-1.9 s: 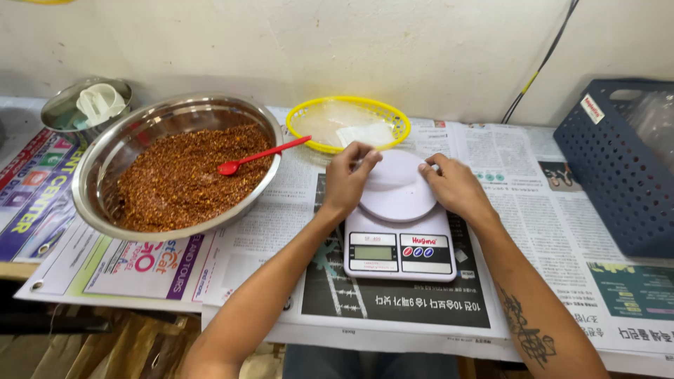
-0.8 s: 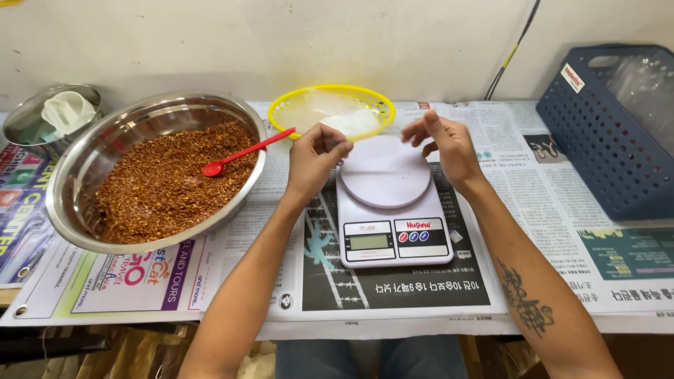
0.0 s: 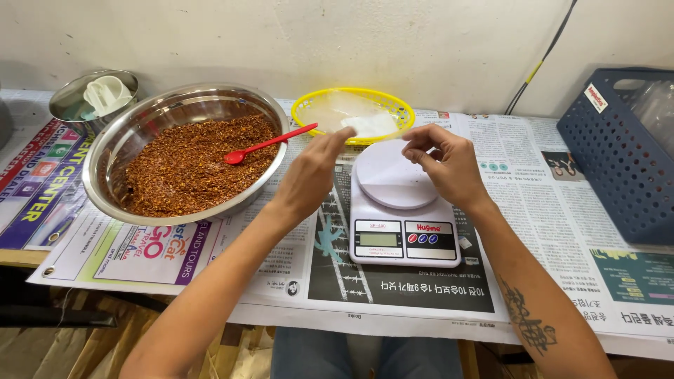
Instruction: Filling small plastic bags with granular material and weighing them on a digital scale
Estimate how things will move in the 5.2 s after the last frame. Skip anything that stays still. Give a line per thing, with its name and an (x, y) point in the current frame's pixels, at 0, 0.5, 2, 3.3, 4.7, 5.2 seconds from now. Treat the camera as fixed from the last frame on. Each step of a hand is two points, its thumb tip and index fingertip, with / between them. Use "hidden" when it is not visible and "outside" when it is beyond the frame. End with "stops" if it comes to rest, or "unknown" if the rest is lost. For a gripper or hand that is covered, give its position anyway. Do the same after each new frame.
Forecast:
small clear plastic bag: (385, 151) (397, 163) (396, 156) (200, 123) (100, 145) (212, 123)
large steel bowl of red flakes: (186, 154) (186, 154) (186, 154) (186, 154) (197, 149) (199, 166)
left hand: (336, 148)/(356, 134) (391, 159)/(390, 163) (399, 159)/(394, 147) (223, 135)/(208, 125) (119, 144)/(121, 139) (228, 140)/(212, 129)
right hand: (407, 152)/(405, 140) (407, 144)/(410, 149) (398, 149)/(402, 149) (232, 129)/(207, 104) (280, 155)/(291, 139) (274, 117)/(266, 109)

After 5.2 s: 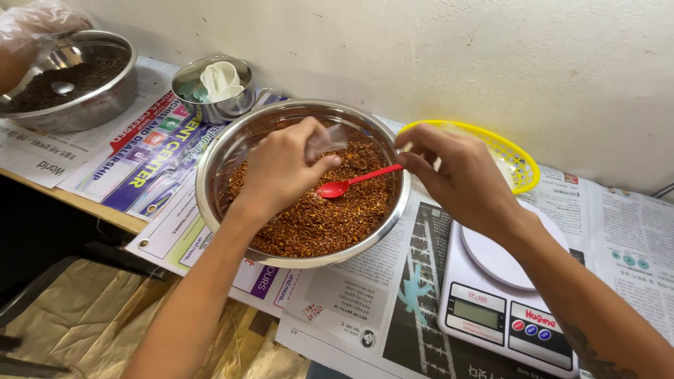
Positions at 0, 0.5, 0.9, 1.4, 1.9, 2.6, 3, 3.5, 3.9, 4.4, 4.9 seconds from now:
small clear plastic bag: (327, 142) (326, 149) (316, 143) (312, 144) (309, 143) (313, 146) (300, 142) (299, 140) (303, 141) (310, 147) (301, 140)
red plastic spoon: (371, 176) (371, 176) (371, 176) (375, 149) (348, 169) (381, 121) (322, 124) (376, 161) (369, 160) (370, 114) (351, 108)
left hand: (339, 163)/(325, 147) (334, 166)/(330, 146) (322, 154)/(309, 150) (313, 157)/(299, 152) (301, 154)/(296, 152) (309, 161)/(299, 156) (310, 153)/(297, 148) (305, 155)/(292, 150) (304, 159)/(292, 152) (300, 170)/(299, 159) (307, 162)/(291, 151)
right hand: (401, 156)/(394, 145) (331, 165)/(326, 161) (353, 144)/(354, 144) (380, 154)/(372, 149) (343, 172)/(339, 170) (394, 118)/(392, 114) (325, 120)/(329, 112) (379, 154)/(380, 152) (361, 166)/(360, 161) (374, 110)/(380, 109) (353, 91)/(357, 99)

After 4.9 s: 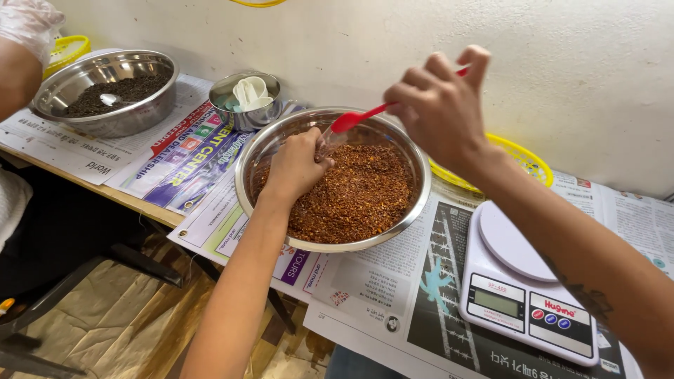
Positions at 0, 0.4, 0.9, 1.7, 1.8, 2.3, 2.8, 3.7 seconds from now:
small clear plastic bag: (329, 143) (328, 144) (331, 147) (322, 144) (324, 139) (333, 145) (346, 140) (354, 147)
red plastic spoon: (381, 108) (382, 167) (391, 150) (363, 116) (381, 100) (389, 170) stops
left hand: (333, 164)/(319, 153) (330, 165)/(322, 155) (329, 167)/(320, 156) (334, 160)/(324, 152) (333, 154)/(326, 145) (354, 162)/(348, 120) (359, 162)/(356, 141) (362, 149)/(355, 138)
right hand: (382, 95)/(385, 102) (382, 170)/(387, 164) (392, 148)/(397, 144) (357, 101)/(369, 111) (377, 89)/(386, 92) (349, 155)/(347, 134) (350, 143)/(356, 125) (363, 121)/(359, 122)

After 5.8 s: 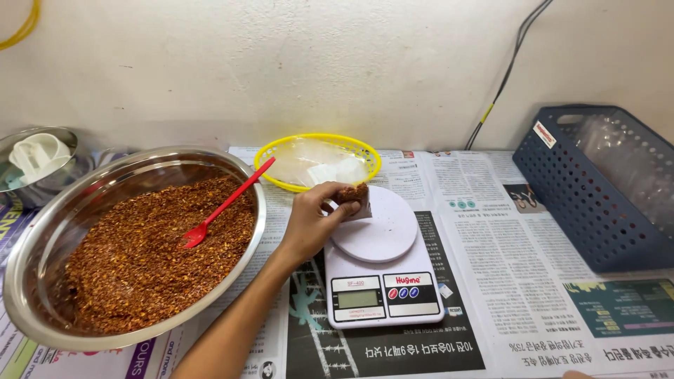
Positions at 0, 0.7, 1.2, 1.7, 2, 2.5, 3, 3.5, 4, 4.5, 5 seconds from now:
small clear plastic bag: (353, 200) (359, 213) (352, 209) (365, 212) (369, 211) (366, 216) (373, 215) (373, 209) (371, 216) (373, 224) (376, 232)
left hand: (359, 205)/(354, 190) (363, 216)/(359, 202) (365, 220)/(357, 189) (362, 224)/(358, 199) (366, 225)/(362, 205) (365, 213)/(364, 204) (371, 212)/(367, 198) (368, 222)/(362, 205) (377, 230)/(369, 212) (367, 208)/(370, 204) (360, 206)/(366, 199)

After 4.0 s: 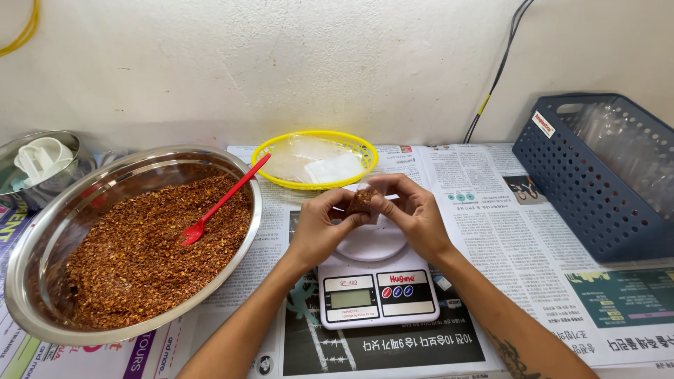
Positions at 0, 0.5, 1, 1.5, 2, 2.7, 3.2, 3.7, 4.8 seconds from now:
small clear plastic bag: (364, 202) (366, 209) (369, 218) (372, 221) (368, 226) (368, 226) (360, 203) (327, 193) (350, 212)
left hand: (372, 217)/(364, 200) (361, 196)/(364, 191) (354, 194)/(360, 187) (348, 196)/(341, 173) (337, 186)/(337, 175) (340, 186)/(337, 174) (361, 192)/(347, 160) (332, 177)/(311, 155) (355, 191)/(345, 186)
right hand: (371, 199)/(369, 183) (366, 202)/(368, 186) (378, 193)/(376, 187) (378, 196)/(377, 192) (392, 178)/(390, 180) (412, 197)/(415, 190) (394, 325)/(384, 301) (377, 327)/(381, 298) (353, 196)/(347, 189)

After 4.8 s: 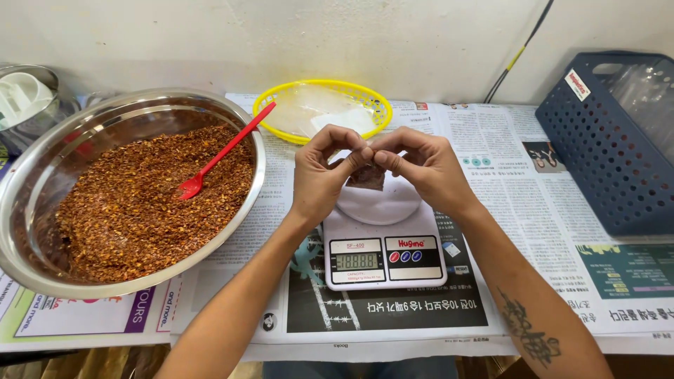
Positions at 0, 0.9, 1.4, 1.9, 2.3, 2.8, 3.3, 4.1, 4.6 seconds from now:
small clear plastic bag: (366, 171) (379, 173) (378, 183) (378, 186) (378, 186) (378, 186) (378, 186) (377, 168) (265, 150)
left hand: (372, 147)/(360, 142) (386, 173)/(376, 157) (358, 147)/(357, 144) (356, 147)/(357, 146) (368, 154)/(360, 131) (367, 153)/(358, 127) (366, 153)/(350, 127) (383, 170)/(362, 117) (293, 163)/(291, 146)
right hand: (370, 154)/(364, 145) (391, 142)/(387, 138) (384, 153)/(387, 136) (389, 144)/(397, 133) (406, 130)/(406, 130) (407, 129)/(405, 131) (402, 137)/(397, 141) (379, 152)/(378, 146) (302, 130)/(297, 98)

